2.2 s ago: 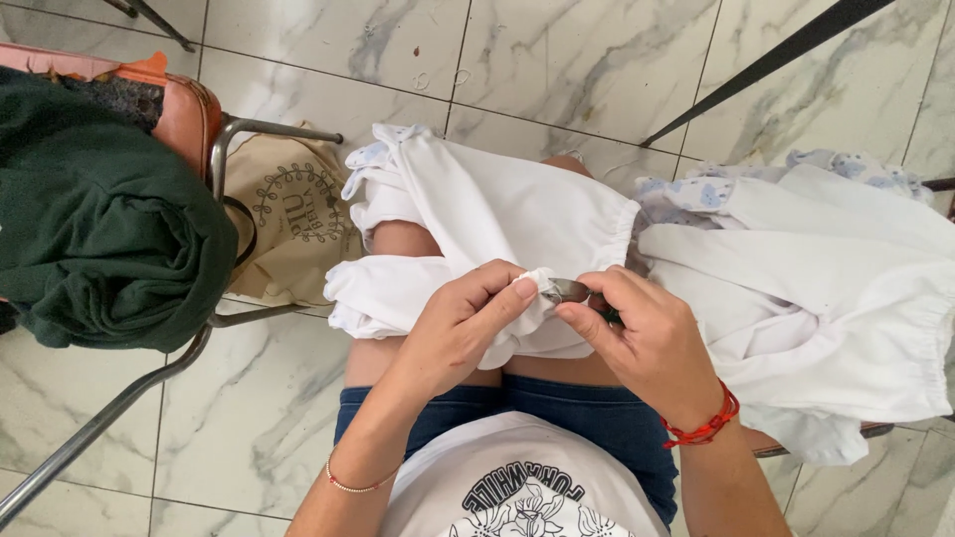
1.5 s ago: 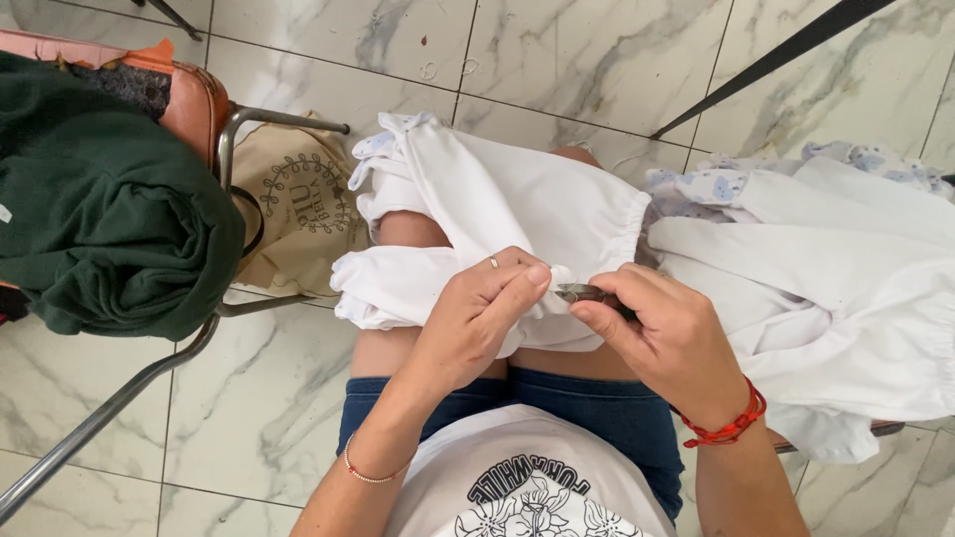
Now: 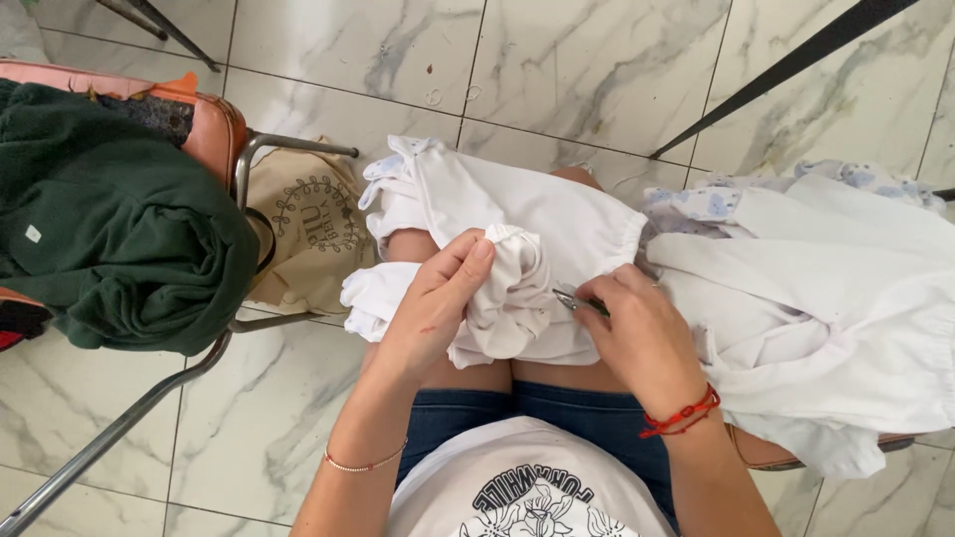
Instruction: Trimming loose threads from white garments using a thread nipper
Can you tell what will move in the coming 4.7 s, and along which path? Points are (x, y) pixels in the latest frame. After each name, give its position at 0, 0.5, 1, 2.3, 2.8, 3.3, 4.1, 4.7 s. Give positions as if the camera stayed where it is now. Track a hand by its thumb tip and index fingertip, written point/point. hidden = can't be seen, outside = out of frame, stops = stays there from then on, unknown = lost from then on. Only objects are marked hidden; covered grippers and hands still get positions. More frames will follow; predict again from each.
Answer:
green-handled thread nipper: (582, 304) (570, 364) (570, 364) (570, 364) (570, 364) (570, 364) (570, 364) (612, 308)
white baby pants with blue-patterned feet: (504, 283) (494, 279) (486, 296) (503, 279) (515, 314) (508, 346) (494, 320) (490, 279)
left hand: (478, 245)/(503, 258) (476, 302)/(497, 252) (464, 311)/(477, 300) (495, 313)/(475, 276) (506, 316)/(467, 309) (490, 373)/(514, 348) (469, 382)/(497, 306) (531, 288)/(489, 257)
right hand: (581, 312)/(580, 296) (521, 290)/(521, 233) (501, 276)/(509, 229) (521, 290)/(530, 240) (524, 284)/(541, 275) (529, 281)/(526, 278) (544, 309)/(576, 262) (623, 289)/(613, 284)

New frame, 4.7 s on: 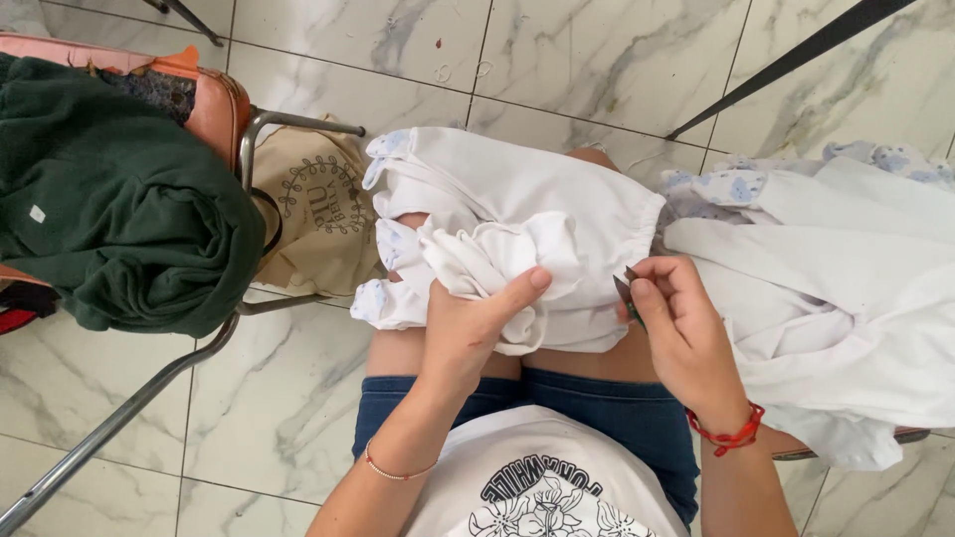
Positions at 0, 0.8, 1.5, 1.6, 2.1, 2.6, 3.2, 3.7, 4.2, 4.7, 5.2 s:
green-handled thread nipper: (631, 301) (631, 314) (629, 319) (629, 320) (674, 329) (743, 208) (691, 269) (617, 295) (735, 264) (695, 289) (565, 281)
white baby pants with blue-patterned feet: (503, 268) (526, 266) (542, 274) (541, 274) (537, 276) (529, 277) (531, 275) (533, 278) (525, 293) (533, 291) (451, 246)
left hand: (547, 280)/(502, 245) (549, 272)/(543, 273) (574, 302)/(556, 302) (575, 304)/(559, 297) (571, 310)/(554, 281) (555, 294)/(544, 274) (572, 301)/(561, 285) (589, 306)/(566, 295) (521, 314)/(537, 278) (527, 309)/(541, 262) (490, 269)/(470, 211)
right hand: (643, 281)/(632, 275) (621, 326)/(612, 306) (607, 324)/(625, 322) (606, 325)/(625, 326) (599, 308)/(615, 286) (676, 200)/(712, 148) (691, 292)/(647, 252) (596, 303)/(628, 318) (710, 251)/(692, 286) (623, 294)/(669, 319) (563, 301)/(576, 289)

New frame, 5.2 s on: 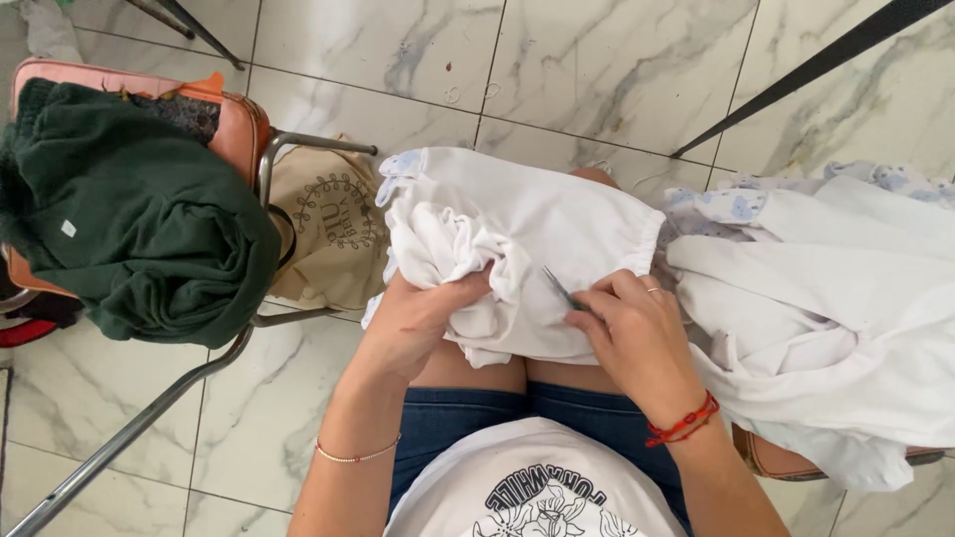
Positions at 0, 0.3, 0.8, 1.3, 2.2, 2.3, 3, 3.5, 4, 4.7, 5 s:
green-handled thread nipper: (569, 295) (570, 329) stops
white baby pants with blue-patterned feet: (460, 261) (518, 287) (518, 293) (519, 321) (522, 255) (514, 254) (519, 253) (516, 283) (560, 299) (570, 294) (542, 289)
left hand: (496, 283)/(478, 227) (547, 338)/(552, 292) (498, 307)/(492, 257) (529, 266)/(521, 283) (413, 263)/(400, 263) (399, 269)/(390, 252) (488, 261)/(489, 267) (466, 247)/(457, 231) (550, 312)/(525, 277) (552, 325)/(557, 306) (513, 278)/(502, 256)
right hand: (567, 315)/(580, 303) (573, 333)/(562, 172) (534, 334)/(553, 319) (541, 315)/(554, 254) (800, 169)/(808, 177) (761, 178)/(759, 162) (524, 279)/(528, 208) (528, 321)/(513, 252) (566, 285)/(592, 227) (581, 258)/(612, 220) (548, 326)/(563, 266)

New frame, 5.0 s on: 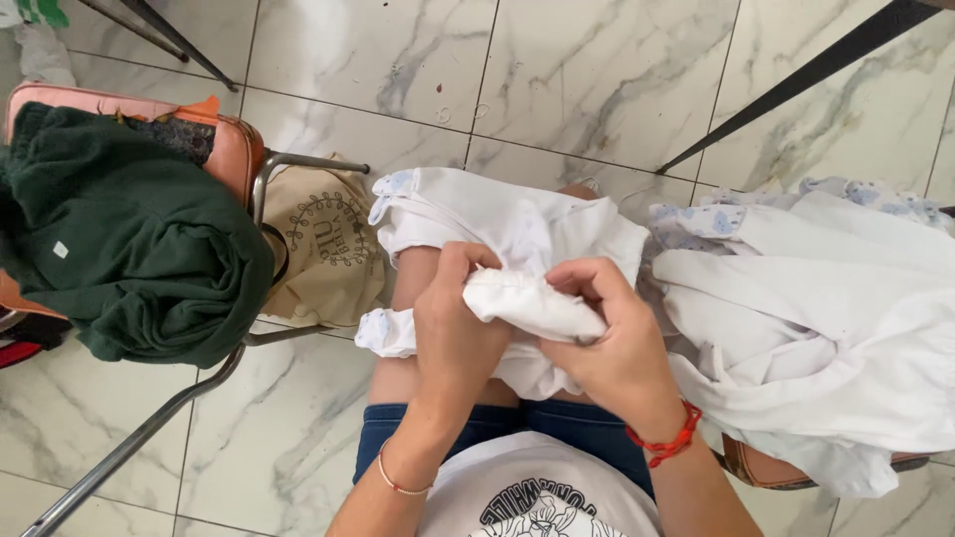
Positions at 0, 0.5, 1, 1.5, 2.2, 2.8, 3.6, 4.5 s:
green-handled thread nipper: (554, 338) (554, 338) (554, 338) (554, 338) (554, 338) (554, 338) (630, 273) (587, 270)
white baby pants with blue-patterned feet: (530, 303) (511, 308) (530, 315) (540, 352) (509, 298) (510, 292) (480, 282) (517, 284)
left hand: (502, 292)/(490, 271) (477, 282)/(459, 262) (478, 287)/(466, 250) (527, 379)/(547, 353) (531, 319)/(502, 283) (527, 313)/(478, 242) (533, 319)/(440, 225) (538, 309)/(488, 241)
right hand: (537, 339)/(549, 280) (512, 347)/(531, 299) (544, 333)/(565, 295) (552, 303)/(546, 289) (577, 297)/(585, 268) (594, 269)/(609, 278) (651, 297)/(643, 278) (566, 267)/(562, 270)

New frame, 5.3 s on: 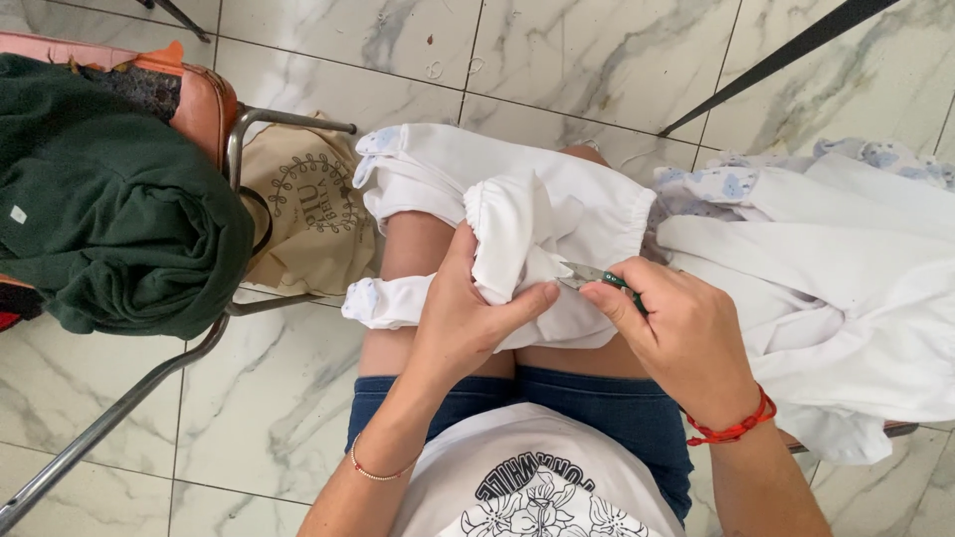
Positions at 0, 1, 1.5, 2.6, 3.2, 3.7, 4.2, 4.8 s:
green-handled thread nipper: (609, 282) (743, 186) (603, 269) (603, 264) (548, 293) (570, 298) stops
white baby pants with blue-patterned feet: (515, 254) (522, 260) (528, 260) (529, 265) (377, 198) (481, 224) stops
left hand: (550, 294)/(505, 226) (542, 286)/(502, 223) (550, 291)/(514, 224) (550, 290)/(520, 224) (337, 239)/(344, 190) (491, 251)/(442, 189) (501, 253)/(450, 194) (503, 247)/(446, 186)
right hand: (590, 285)/(610, 294) (725, 183)/(722, 149) (589, 285)/(607, 274) (595, 270)/(611, 268) (566, 279)/(562, 280) (773, 512)/(758, 498) (879, 513)/(860, 483) (797, 314)/(784, 281)

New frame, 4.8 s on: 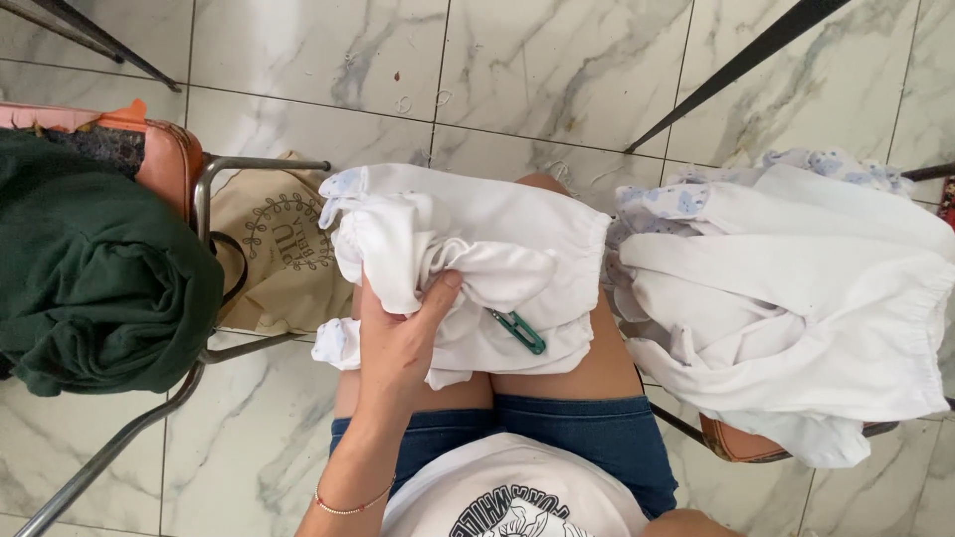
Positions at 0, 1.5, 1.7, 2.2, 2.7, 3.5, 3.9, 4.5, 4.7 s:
white baby pants with blue-patterned feet: (430, 260) (500, 323) (503, 321) (501, 327) (526, 351) (507, 378) (445, 305) (453, 263) (462, 263)
left hand: (454, 287)/(395, 232) (487, 366)/(470, 347) (477, 360)/(466, 327) (516, 353)/(484, 352) (530, 381)/(480, 362) (489, 464)/(526, 400) (475, 336)/(448, 298) (473, 291)/(468, 278) (370, 215)/(343, 218)
right hand: (739, 331)/(727, 298) (503, 325)/(559, 273) (503, 330)/(536, 291) (514, 317)/(546, 283) (537, 317)/(561, 303) (513, 305)/(510, 289) (594, 293)/(601, 288) (526, 264)/(535, 230) (538, 311)/(535, 274)

